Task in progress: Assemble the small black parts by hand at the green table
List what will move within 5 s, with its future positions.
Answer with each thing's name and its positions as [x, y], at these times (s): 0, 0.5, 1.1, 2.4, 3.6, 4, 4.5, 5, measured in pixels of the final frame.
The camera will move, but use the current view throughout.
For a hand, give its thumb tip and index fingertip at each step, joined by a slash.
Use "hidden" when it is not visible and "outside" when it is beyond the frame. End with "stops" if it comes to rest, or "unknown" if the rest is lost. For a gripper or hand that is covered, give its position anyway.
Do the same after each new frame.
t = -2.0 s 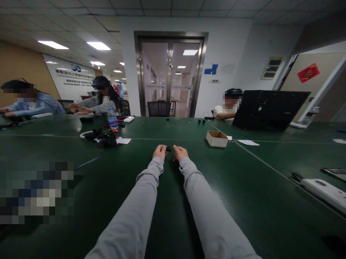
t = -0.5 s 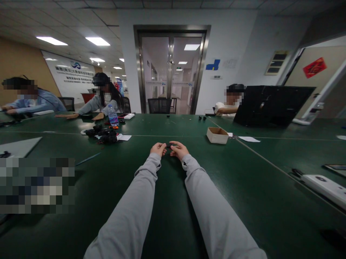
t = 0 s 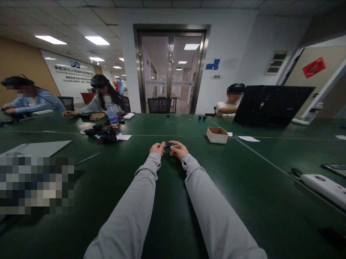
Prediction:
left hand: [165, 142]/[164, 148] [164, 142]/[163, 149] [164, 142]/[164, 149] [168, 147]/[165, 145] stops

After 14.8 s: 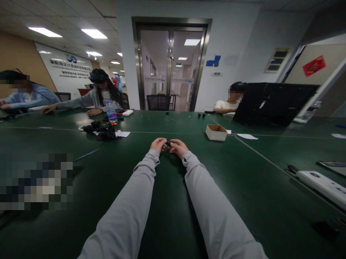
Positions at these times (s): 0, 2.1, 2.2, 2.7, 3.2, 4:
small black round part with metal fitting: [168, 145] hidden hidden [32, 218] stops
small black part with metal fitting: [327, 229] [184, 149] [176, 148] [167, 146] [167, 147] [168, 144]
left hand: [166, 140]/[166, 140] [116, 157]/[112, 143] [141, 153]/[141, 141] [164, 144]/[163, 144] [166, 142]/[166, 142] [166, 141]/[163, 145]
right hand: [169, 144]/[171, 142] [178, 154]/[179, 151] [171, 152]/[171, 149] [165, 150]/[166, 146] [169, 146]/[170, 140] [170, 142]/[171, 142]

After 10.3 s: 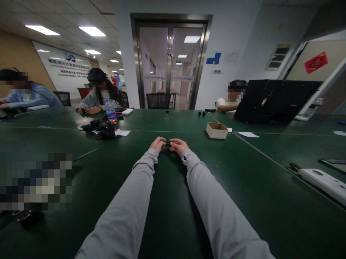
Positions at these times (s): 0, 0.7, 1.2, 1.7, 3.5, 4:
small black round part with metal fitting: [31, 217] [31, 217] [31, 217] [31, 217] [87, 191] hidden
left hand: [163, 143]/[165, 141] [163, 144]/[166, 142] [164, 143]/[166, 142] [169, 145]/[166, 145] [90, 180]/[91, 183] [149, 156]/[148, 155]
right hand: [169, 143]/[170, 141] [169, 144]/[170, 141] [169, 144]/[170, 141] [165, 150]/[166, 144] unknown

